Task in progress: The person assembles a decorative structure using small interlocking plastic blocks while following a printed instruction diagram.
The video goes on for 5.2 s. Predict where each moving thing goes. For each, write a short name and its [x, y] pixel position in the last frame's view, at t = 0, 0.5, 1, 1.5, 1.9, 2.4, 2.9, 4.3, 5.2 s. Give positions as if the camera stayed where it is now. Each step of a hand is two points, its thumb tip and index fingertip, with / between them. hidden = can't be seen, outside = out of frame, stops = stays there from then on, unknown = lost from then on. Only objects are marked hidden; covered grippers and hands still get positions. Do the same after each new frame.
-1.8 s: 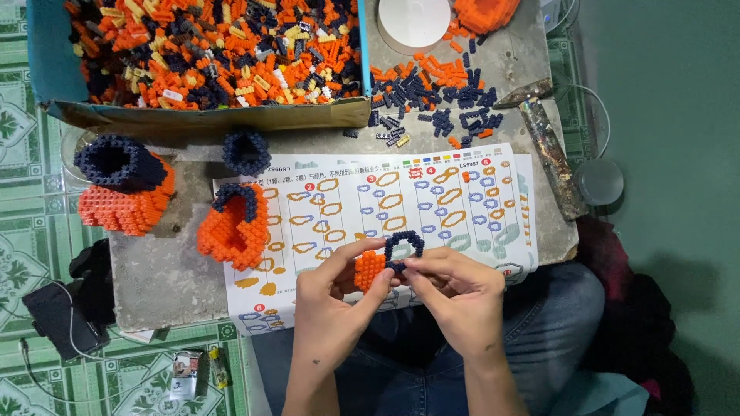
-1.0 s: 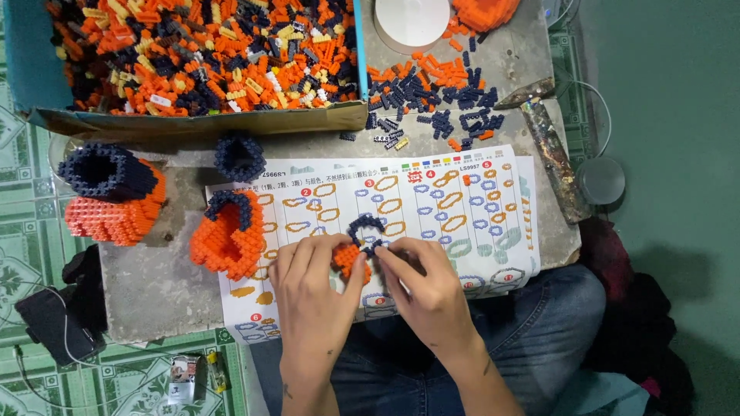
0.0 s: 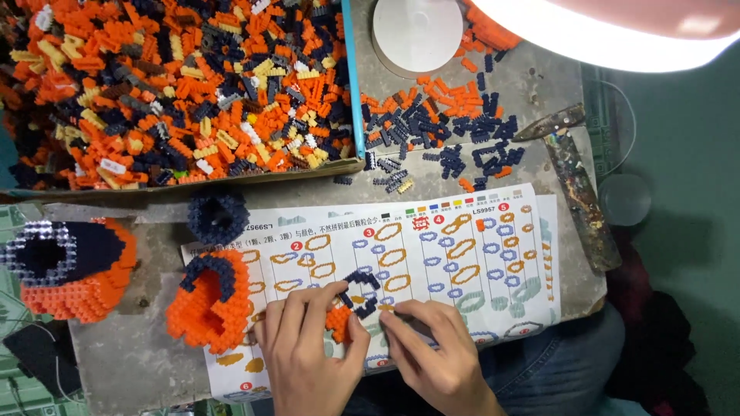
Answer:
navy and orange block ring assembly: [353, 303] [350, 300] [349, 298] [348, 300] [348, 301] [367, 310] [381, 361] [363, 301] [368, 293]
small navy block piece: hidden hidden hidden hidden hidden hidden hidden [499, 254] [492, 239]
left hand: [350, 324]/[343, 287] [346, 323]/[343, 290] [346, 321]/[354, 299] [357, 320]/[353, 299] [362, 320]/[357, 302] [378, 337]/[375, 324] [394, 372]/[385, 338] [361, 324]/[365, 289] [371, 321]/[362, 279]
right hand: [391, 337]/[385, 316] [395, 336]/[392, 319] [394, 339]/[390, 321] [394, 340]/[390, 322] [394, 340]/[391, 324] [395, 341]/[398, 321] [410, 372]/[402, 350] [477, 251]/[483, 222] [443, 138]/[442, 132]

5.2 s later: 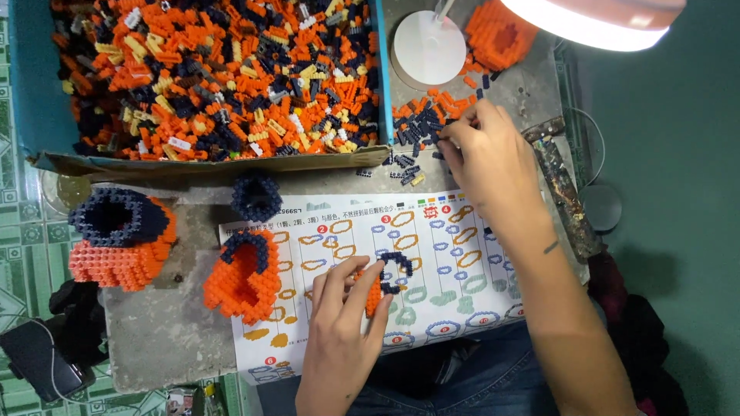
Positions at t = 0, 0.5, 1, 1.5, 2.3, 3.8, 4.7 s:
navy and orange block ring assembly: [386, 280] [385, 282] [391, 295] [393, 296] [399, 281] [404, 283] [401, 289]
left hand: [389, 306]/[381, 266] [394, 309]/[392, 293] [398, 320]/[398, 314] [399, 320]/[399, 312] [402, 307]/[403, 289] [405, 307]/[405, 290] [402, 311]/[402, 295]
right hand: [449, 147]/[448, 141] [441, 311]/[427, 287] [445, 319]/[429, 292] [439, 325]/[434, 304] [428, 304]/[417, 289] [427, 310]/[425, 306] [422, 317]/[411, 303]

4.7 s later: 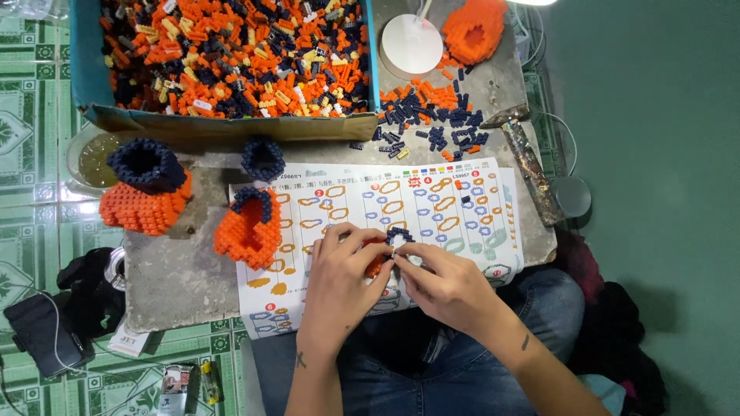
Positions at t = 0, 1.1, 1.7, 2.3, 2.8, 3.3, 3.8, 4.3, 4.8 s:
right hand: [408, 274]/[398, 258] [449, 251]/[440, 232] [434, 271]/[426, 246] [425, 275]/[422, 257] [415, 255]/[414, 242] [413, 258]/[412, 244] [416, 259]/[412, 244] [413, 258]/[410, 244] [416, 260]/[405, 241]

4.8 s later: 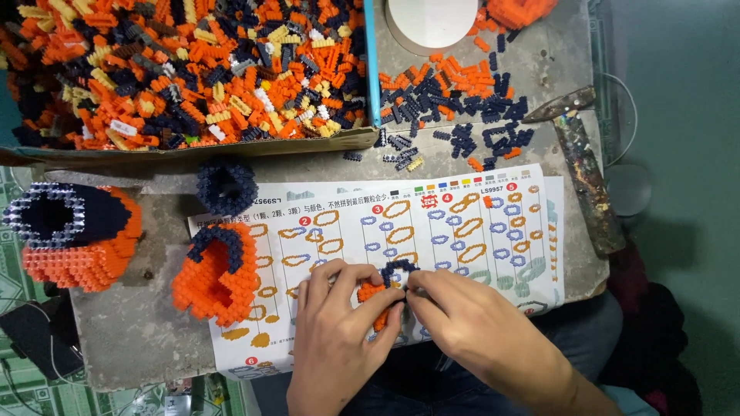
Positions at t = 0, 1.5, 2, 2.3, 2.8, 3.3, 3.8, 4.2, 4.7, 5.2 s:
navy and orange block ring assembly: [387, 287] [375, 294] [428, 345] [433, 343] [436, 352] [440, 360] [446, 363] stops
left hand: [398, 312]/[396, 298] [382, 310]/[387, 263] [412, 342]/[411, 312] [424, 352]/[423, 318] [428, 359]/[429, 331] [437, 373]/[439, 345] [440, 380]/[451, 353] stops
right hand: [424, 321]/[410, 297] [469, 290]/[464, 271] [443, 342]/[445, 324] [437, 352]/[441, 340] [440, 352]/[445, 343] [445, 362]/[451, 352] [451, 368]/[460, 359] [449, 371]/[457, 358] [452, 371]/[457, 360] [447, 366]/[461, 339]

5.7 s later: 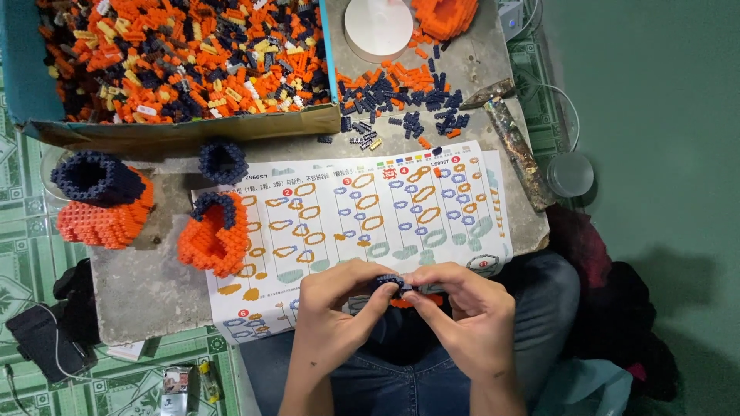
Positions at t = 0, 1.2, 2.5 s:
navy and orange block ring assembly: [399, 290] [397, 289] [354, 284]
left hand: [394, 292]/[394, 276] [394, 290]/[399, 269] [364, 328]/[356, 290]
right hand: [407, 304]/[415, 282] [405, 292]/[399, 267] [386, 290]/[376, 265]

